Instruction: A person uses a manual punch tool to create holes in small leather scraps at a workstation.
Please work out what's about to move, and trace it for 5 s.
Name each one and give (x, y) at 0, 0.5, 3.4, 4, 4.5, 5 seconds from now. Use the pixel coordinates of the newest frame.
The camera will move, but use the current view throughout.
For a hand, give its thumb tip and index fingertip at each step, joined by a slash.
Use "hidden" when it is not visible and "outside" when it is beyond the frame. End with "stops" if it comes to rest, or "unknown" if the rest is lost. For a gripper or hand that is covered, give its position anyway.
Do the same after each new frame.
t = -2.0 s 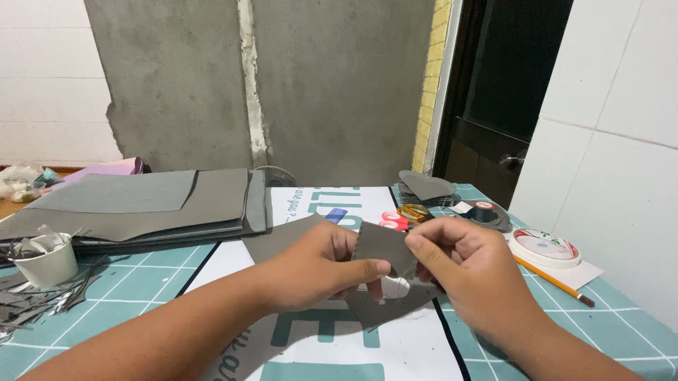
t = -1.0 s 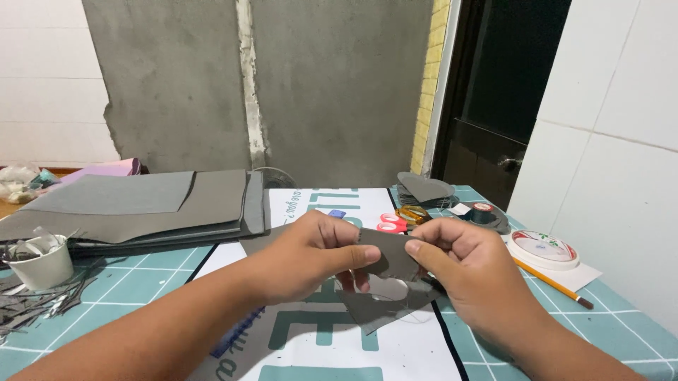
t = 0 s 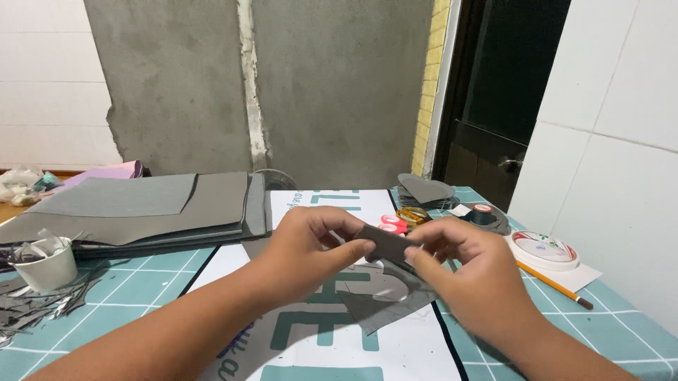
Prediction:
small gray rectangular leather piece: (387, 246) (386, 250) (354, 243) (378, 282) stops
left hand: (372, 246)/(377, 247) (379, 260)/(385, 209) (370, 258)/(373, 210) (372, 307)/(387, 252) (348, 297)/(346, 273) (341, 283)/(335, 281)
right hand: (410, 250)/(404, 246) (402, 252)/(401, 264) unknown

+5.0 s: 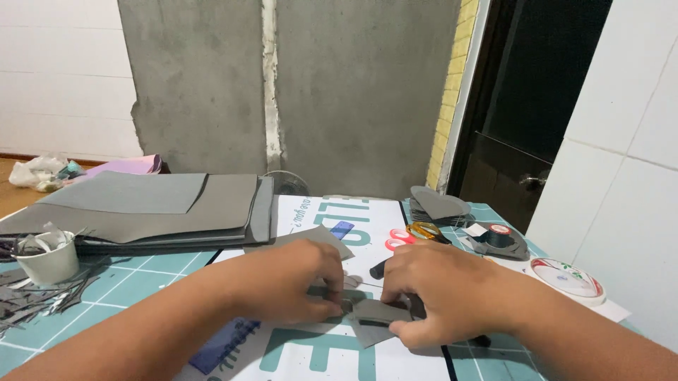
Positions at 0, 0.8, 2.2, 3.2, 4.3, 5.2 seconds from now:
small gray rectangular leather piece: (379, 313) (387, 252) (384, 321) (363, 320) (361, 321) (352, 322)
metal pronged leather punch: (469, 303) (469, 303) hidden hidden (416, 248) (383, 301)
left hand: (338, 313)/(332, 309) (359, 253)/(362, 245) (355, 326)/(364, 318) (358, 351)/(353, 343) (357, 346)/(371, 333) (357, 347)/(369, 343)
right hand: (393, 332)/(391, 314) (397, 257)/(387, 244) (398, 315)/(399, 314) (408, 315)/(391, 304) (430, 251)/(433, 264) (378, 289)/(381, 292)

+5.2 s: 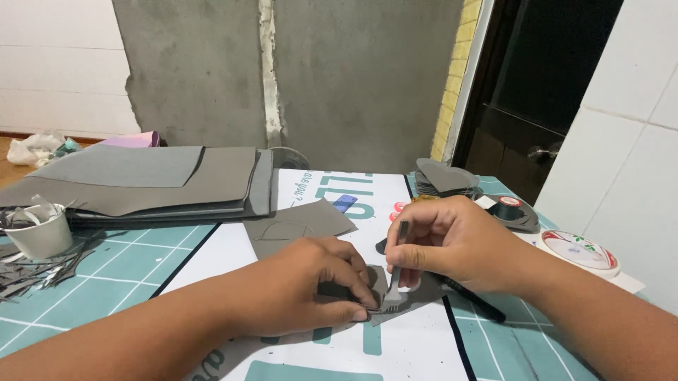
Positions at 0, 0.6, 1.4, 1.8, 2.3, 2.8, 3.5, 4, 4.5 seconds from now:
left hand: (363, 317)/(375, 314) (364, 318)/(374, 314) (363, 319)/(376, 313) (364, 317)/(376, 312) (364, 319)/(375, 312) (365, 317)/(375, 313) (356, 312)/(374, 311) (356, 294)/(370, 290) (330, 240)/(357, 225)
right hand: (385, 258)/(388, 262) (381, 259)/(384, 263) (374, 264)/(378, 270) (374, 275)/(385, 280) (380, 271)/(387, 274) (382, 268)/(392, 271) (379, 265)/(387, 272) (379, 264)/(385, 268) (380, 272)/(388, 278)

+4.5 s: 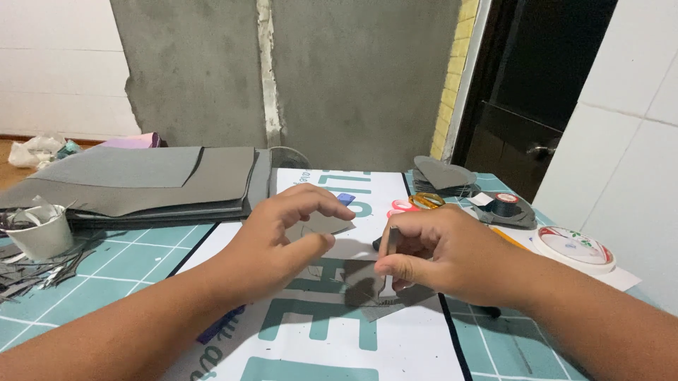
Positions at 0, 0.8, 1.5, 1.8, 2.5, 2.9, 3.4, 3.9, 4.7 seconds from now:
small black hammer: (488, 309) (488, 309) (451, 264) (457, 235) (495, 233) (571, 67) (500, 228) (489, 230) (534, 129)
left hand: (327, 237)/(353, 223) (408, 246)/(405, 246) (404, 258)/(392, 258) (403, 254)/(396, 258) (406, 256)/(394, 265) (403, 254)/(393, 262) (404, 258)/(396, 264) (404, 259)/(396, 267) (403, 266)/(388, 265)
right hand: (377, 269)/(385, 275) (393, 260)/(407, 271) (465, 273)/(476, 281) (481, 253)/(475, 246) (544, 238)/(541, 269) (605, 183)/(567, 207) (550, 240)/(535, 268) (546, 244)/(545, 275) (563, 234)/(555, 263)

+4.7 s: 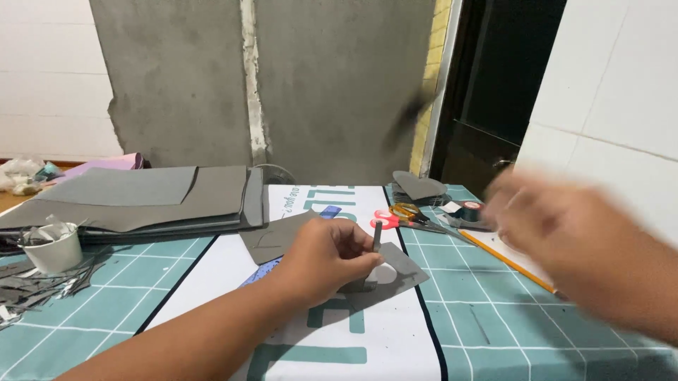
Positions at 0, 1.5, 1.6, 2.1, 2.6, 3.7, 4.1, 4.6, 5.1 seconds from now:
small black hammer: (458, 153) (443, 195) (518, 81) (472, 130) (450, 183) (440, 214) (537, 85) (469, 138) (440, 222)
right hand: (493, 226)/(490, 248) (500, 204)/(493, 232) (509, 193)/(490, 214) (509, 197)/(498, 227) (509, 199)/(501, 235) (496, 217)/(484, 254) (534, 196)/(507, 220) (518, 186)/(509, 219) (492, 225)/(479, 257)

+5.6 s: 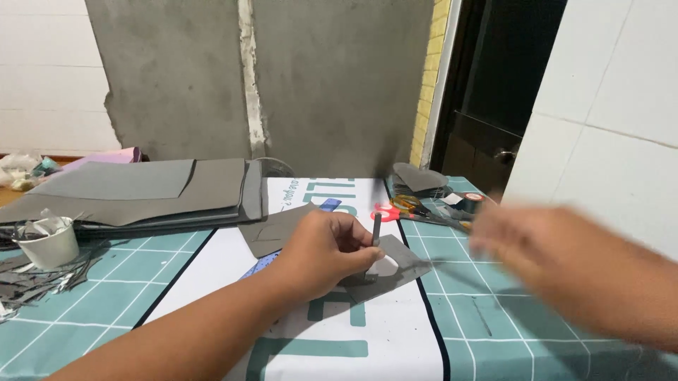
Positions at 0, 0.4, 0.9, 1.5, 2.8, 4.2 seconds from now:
small black hammer: (439, 208) (443, 188) (442, 185) (449, 158) (476, 103) (433, 210)
right hand: (487, 223)/(497, 253) (522, 221)/(510, 227) (494, 220)/(513, 248) (503, 217)/(492, 240) (493, 214)/(488, 240) (490, 223)/(494, 248)

